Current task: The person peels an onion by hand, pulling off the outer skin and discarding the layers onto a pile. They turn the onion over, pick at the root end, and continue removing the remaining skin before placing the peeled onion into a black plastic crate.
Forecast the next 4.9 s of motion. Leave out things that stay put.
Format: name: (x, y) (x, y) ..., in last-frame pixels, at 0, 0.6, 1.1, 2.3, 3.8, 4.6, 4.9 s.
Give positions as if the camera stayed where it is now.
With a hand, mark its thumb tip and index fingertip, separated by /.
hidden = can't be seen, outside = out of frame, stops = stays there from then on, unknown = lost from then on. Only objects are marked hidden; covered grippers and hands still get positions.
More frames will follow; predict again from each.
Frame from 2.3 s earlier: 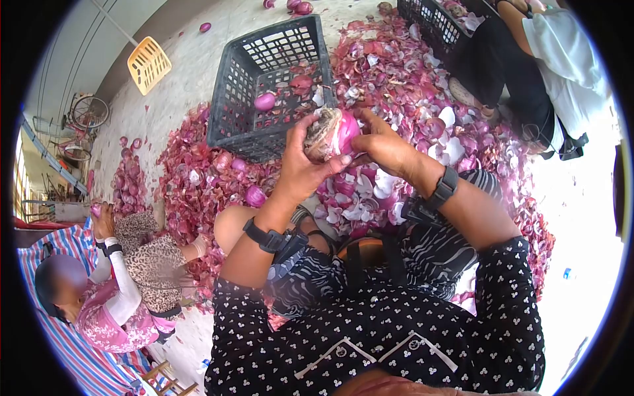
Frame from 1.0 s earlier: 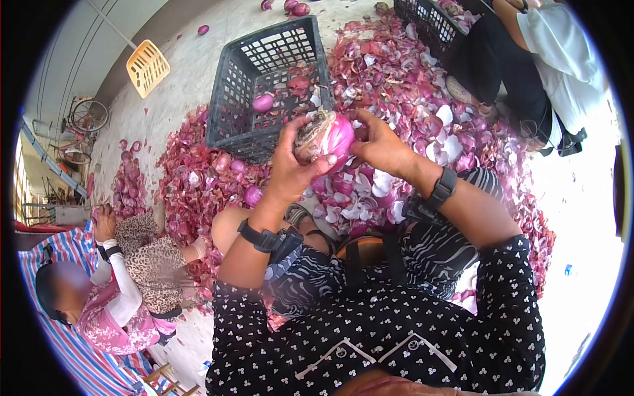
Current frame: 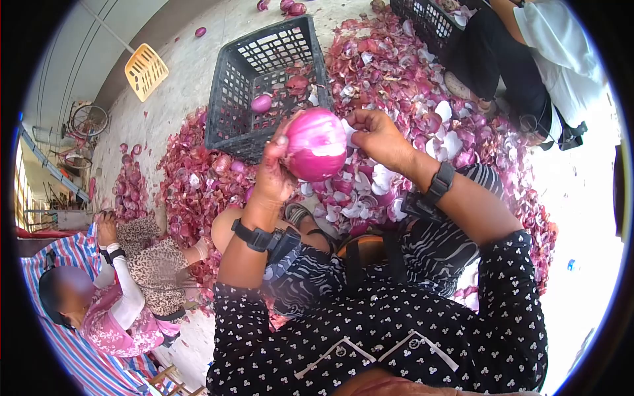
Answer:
large red onion: (314, 145) (294, 137) (313, 140) (330, 138) (329, 150) (333, 145) (332, 140)
left hand: (283, 138)/(301, 114) (247, 127)/(291, 109) (282, 124)/(307, 107) (311, 135)/(309, 118) (316, 137)/(312, 133) (312, 143)/(311, 129) (294, 131)/(290, 126)
right hand: (346, 137)/(339, 126) (339, 124)/(333, 123) (334, 144)/(333, 107) (339, 139)/(333, 109) (328, 131)/(328, 124) (336, 131)/(336, 116) (338, 127)/(338, 113)

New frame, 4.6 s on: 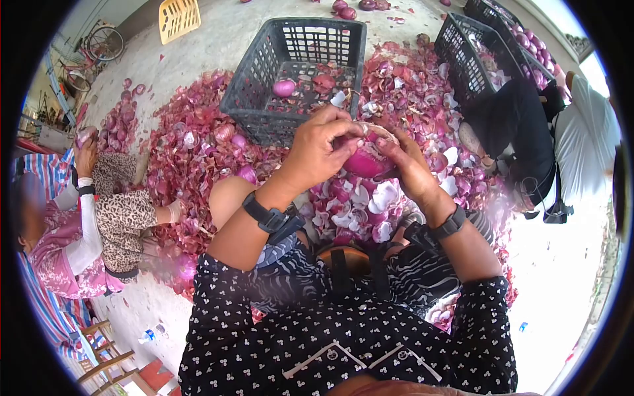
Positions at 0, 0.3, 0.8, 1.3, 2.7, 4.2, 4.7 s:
large red onion: (369, 152) (368, 147) (373, 140) (363, 142) (365, 154) (366, 147) (382, 136)
left hand: (352, 143)/(357, 130) (338, 126)/(337, 119) (320, 115)/(318, 112) (353, 132)/(345, 112) (354, 156)/(359, 126) (323, 118)/(338, 101) (310, 111)/(310, 93)
right hand: (381, 141)/(376, 127) (384, 138)/(379, 125) (398, 132)/(388, 118) (378, 136)/(372, 124) (366, 144)/(377, 131) (376, 150)/(381, 120) (414, 132)/(381, 126)

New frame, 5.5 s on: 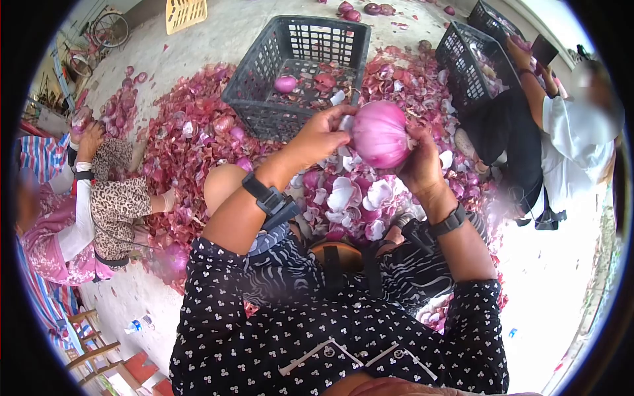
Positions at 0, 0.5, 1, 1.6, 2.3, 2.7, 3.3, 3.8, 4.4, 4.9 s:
large red onion: (381, 135) (395, 125) (403, 124) (399, 121) (404, 114) (387, 116) (419, 116) (438, 109) (417, 99) (428, 97)
left hand: (353, 135)/(361, 114) (344, 123)/(354, 108) (367, 136)/(368, 97) (361, 134)/(361, 115) (357, 126)/(355, 114) (348, 125)/(348, 113) (380, 122)/(381, 107) (408, 112)/(413, 79) (386, 102)/(384, 70) (392, 74)/(399, 67)
right hand: (410, 125)/(387, 117) (431, 107)/(382, 109) (439, 109)/(390, 109) (438, 107)/(379, 109) (439, 105)/(388, 103) (429, 102)/(371, 104) (456, 109)/(398, 105) (468, 107)/(416, 101) (446, 96)/(393, 95) (458, 90)/(405, 82)

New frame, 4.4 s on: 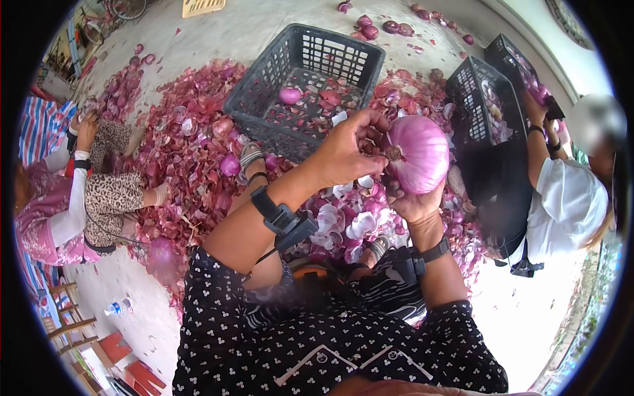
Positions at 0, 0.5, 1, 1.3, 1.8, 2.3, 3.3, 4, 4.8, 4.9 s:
left hand: (383, 164)/(389, 128) (395, 135)/(404, 125) (386, 130)/(396, 120) (383, 129)/(393, 126) (387, 119)/(395, 118) (384, 128)/(394, 123) (384, 144)/(385, 135) (391, 146)/(390, 139) (387, 150)/(386, 143) (385, 152)/(385, 143)
right hand: (445, 156)/(393, 147) (459, 154)/(408, 138) (448, 150)/(403, 137) (447, 153)/(403, 138) (448, 155)/(401, 143) (446, 149)/(400, 138) (451, 150)/(416, 132) (455, 152)/(419, 134) (449, 154)/(414, 139) (448, 153)/(415, 138)

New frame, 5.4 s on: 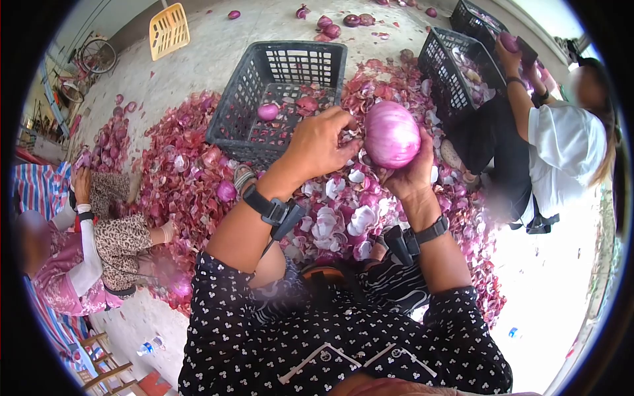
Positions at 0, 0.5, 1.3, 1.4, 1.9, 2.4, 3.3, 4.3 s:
large red onion: (391, 135) (385, 134) (325, 117) (315, 113) (322, 109) (335, 114) (363, 115) (373, 123)
left hand: (351, 142)/(347, 135) (327, 112)/(330, 105) (300, 105)/(322, 93) (280, 99)/(317, 92) (287, 97)/(315, 86) (305, 97)/(329, 89) (348, 110)/(338, 92) (330, 110)/(325, 107)
right hand: (424, 127)/(385, 122) (418, 124)/(381, 118) (346, 134)/(355, 105) (365, 112)/(355, 112) (355, 121)/(358, 113) (382, 109)/(379, 118) (359, 137)/(388, 89) (404, 103)/(371, 109)

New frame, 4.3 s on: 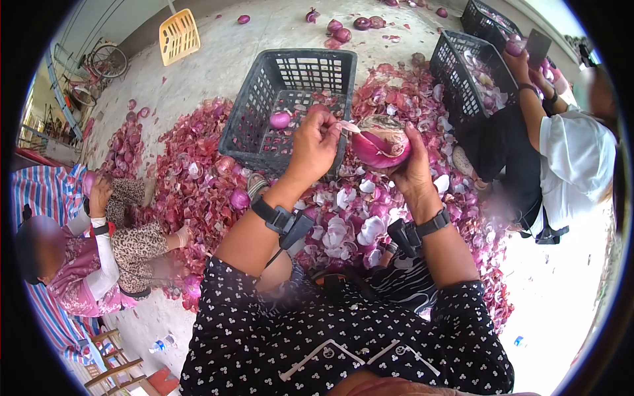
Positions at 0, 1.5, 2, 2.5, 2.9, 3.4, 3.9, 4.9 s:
large red onion: (380, 142) (369, 156) (372, 161) (373, 161) (372, 166) (373, 157) (373, 155) (364, 174)
left hand: (337, 129)/(333, 126) (348, 136)/(347, 132) (361, 161)/(364, 150) (350, 162)/(354, 152) (352, 162)/(354, 157) (318, 130)/(320, 132) (346, 153)/(350, 145) (361, 165)/(364, 158)
right hand: (411, 123)/(379, 126) (387, 132)/(373, 134) (387, 135)/(375, 138) (392, 132)/(374, 139) (389, 136)/(371, 144) (395, 131)/(374, 134) (393, 130)/(372, 135) (375, 141)/(360, 148)

